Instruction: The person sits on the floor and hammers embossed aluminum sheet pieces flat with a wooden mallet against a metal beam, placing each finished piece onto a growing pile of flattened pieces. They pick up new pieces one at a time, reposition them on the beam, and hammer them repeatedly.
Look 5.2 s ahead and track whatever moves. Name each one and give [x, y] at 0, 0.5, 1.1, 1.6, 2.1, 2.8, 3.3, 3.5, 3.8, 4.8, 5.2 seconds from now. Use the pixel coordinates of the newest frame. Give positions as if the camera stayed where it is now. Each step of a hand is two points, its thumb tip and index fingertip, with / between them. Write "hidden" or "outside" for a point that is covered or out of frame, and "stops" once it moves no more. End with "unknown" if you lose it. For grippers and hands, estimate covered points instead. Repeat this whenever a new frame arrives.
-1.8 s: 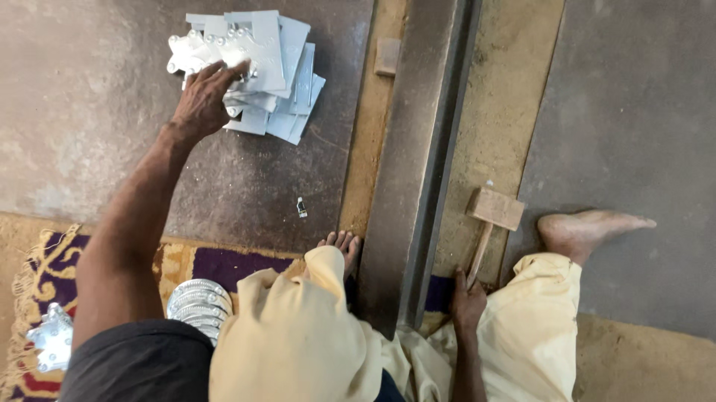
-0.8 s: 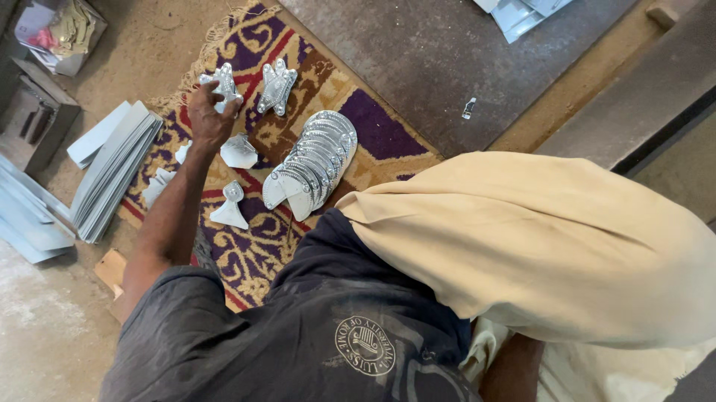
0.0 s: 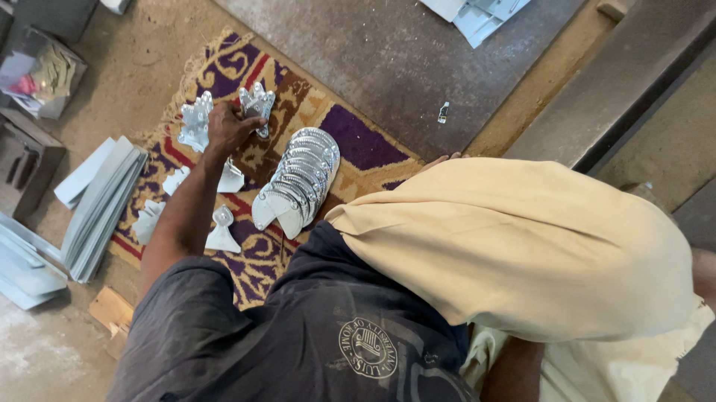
wooden mallet: hidden [644, 204] [644, 204] [644, 204] [644, 204] [644, 204] [644, 204] [644, 204] [644, 204] [635, 227] [644, 224]
diamond-shaped embossed aluminum piece: [257, 108] [257, 109] [413, 80] [476, 98] [508, 94] [507, 101] [510, 102] [507, 105] [489, 101] [658, 87] [656, 92]
diamond-shaped embossed aluminum piece: hidden hidden [407, 88] [468, 106] [499, 107] [504, 114] [506, 115] [506, 116] [519, 111] [483, 103] [483, 103]
left hand: [269, 119]/[244, 115] [255, 120]/[235, 126] [404, 72]/[402, 64] [469, 89]/[467, 77] [513, 84]/[520, 75] [510, 87]/[515, 80] [516, 87]/[520, 81] [509, 87]/[514, 82] [490, 80]/[495, 73] [638, 70]/[636, 71] [642, 70]/[636, 72]
right hand: [546, 246]/[545, 259] [542, 261]/[543, 272] [591, 250]/[598, 262] [491, 131]/[528, 98] [488, 124]/[500, 96] [496, 120]/[498, 104] [495, 123]/[499, 103] [497, 124]/[499, 106] [507, 115]/[528, 105] [570, 243]/[591, 260] [597, 254]/[579, 262]

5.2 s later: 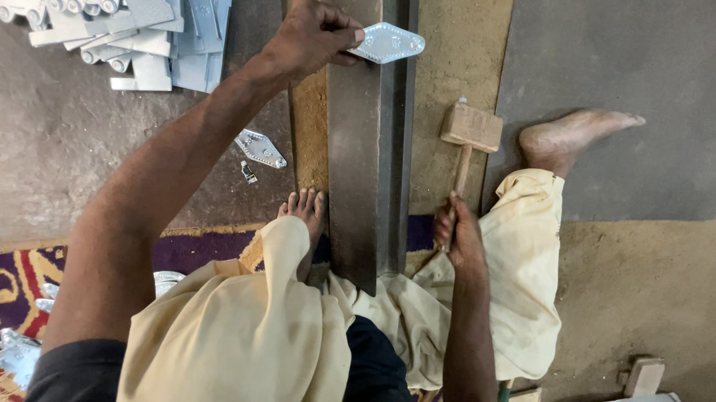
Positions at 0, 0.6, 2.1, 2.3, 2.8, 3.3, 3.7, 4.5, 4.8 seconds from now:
wooden mallet: [467, 147] [486, 68] outside [433, 34] [481, 64] outside outside [461, 122] [459, 137]
diamond-shaped embossed aluminum piece: [386, 44] [384, 42] [382, 44] [381, 44] [379, 44] [386, 40] [380, 41] [372, 39] [376, 16]
left hand: [359, 32]/[359, 31] [357, 32]/[358, 33] [360, 36]/[362, 35] [358, 34]/[360, 34] [356, 21]/[361, 14] [368, 35]/[350, 51] [369, 37]/[350, 49] [365, 35]/[359, 43] [373, 14]/[379, 16]
right hand: [454, 192]/[447, 206] [466, 173]/[441, 188] [539, 198]/[508, 190] [435, 142]/[422, 160] [447, 167]/[437, 190] [554, 202]/[503, 197] [524, 155]/[479, 170] [433, 189]/[419, 208] [434, 202]/[422, 221]

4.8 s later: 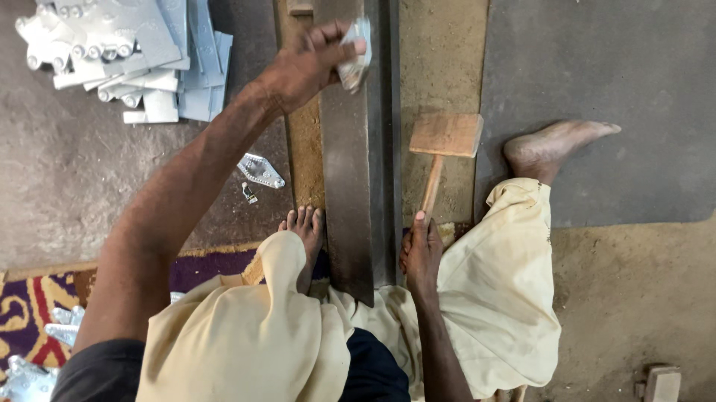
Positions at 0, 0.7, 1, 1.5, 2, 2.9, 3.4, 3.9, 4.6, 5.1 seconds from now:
wooden mallet: [440, 153] [437, 149] [647, 110] [545, 92] [439, 162] [444, 165] [448, 158] [475, 97] [440, 85] [434, 60]
diamond-shaped embossed aluminum piece: [356, 54] [362, 75] [364, 75] [365, 74] [295, 104] [164, 159] stops
diamond-shaped embossed aluminum piece: [260, 170] [260, 170] [260, 170] [260, 170] [260, 170] [271, 162] [362, 70] stops
left hand: [355, 52]/[361, 53] [357, 51]/[333, 37] [349, 73]/[342, 75] [354, 72]/[346, 78] [194, 131]/[193, 115] [258, 157]/[245, 140] [339, 68]/[339, 68] stops
right hand: [423, 213]/[413, 233] [419, 212]/[412, 230] [562, 223]/[509, 225] [467, 175]/[443, 189] [423, 209]/[422, 232] [416, 217]/[418, 233] [436, 205]/[426, 225] [447, 204]/[424, 215] [428, 182]/[416, 195] [429, 164]/[423, 168]

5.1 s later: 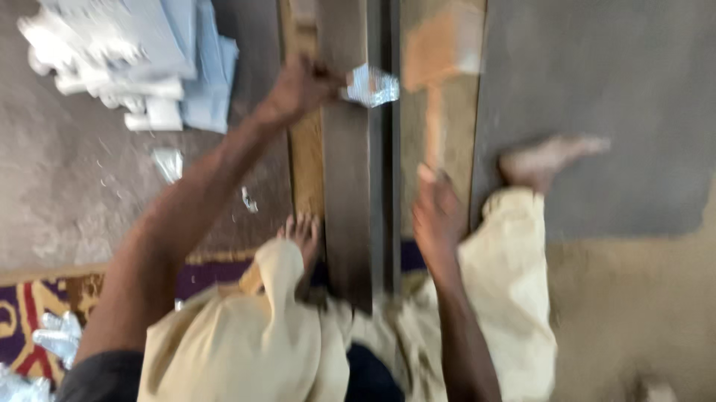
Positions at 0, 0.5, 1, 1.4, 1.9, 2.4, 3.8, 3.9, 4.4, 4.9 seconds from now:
wooden mallet: [437, 76] [522, 81] [435, 128] [667, 155] [512, 92] [455, 107] [442, 164] [443, 165] [444, 177] [569, 134]
diamond-shaped embossed aluminum piece: [370, 86] [370, 92] [369, 88] [370, 91] [366, 90] [366, 91] hidden hidden [371, 106] [366, 107]
left hand: [343, 79]/[344, 78] [344, 90]/[344, 84] [351, 82]/[347, 85] [353, 89]/[339, 103] [353, 90]/[335, 103] [356, 89]/[347, 98] [395, 82]/[377, 64] [398, 86]/[387, 56] [385, 106]/[346, 63] [355, 103]/[345, 108]
right hand: [430, 175]/[424, 179] [466, 188]/[449, 202] [417, 202]/[410, 220] [525, 219]/[488, 213] [476, 173]/[448, 188] [435, 177]/[425, 210] [421, 230]/[410, 245] [421, 230]/[410, 248] [423, 239]/[413, 257] [498, 230]/[472, 241]

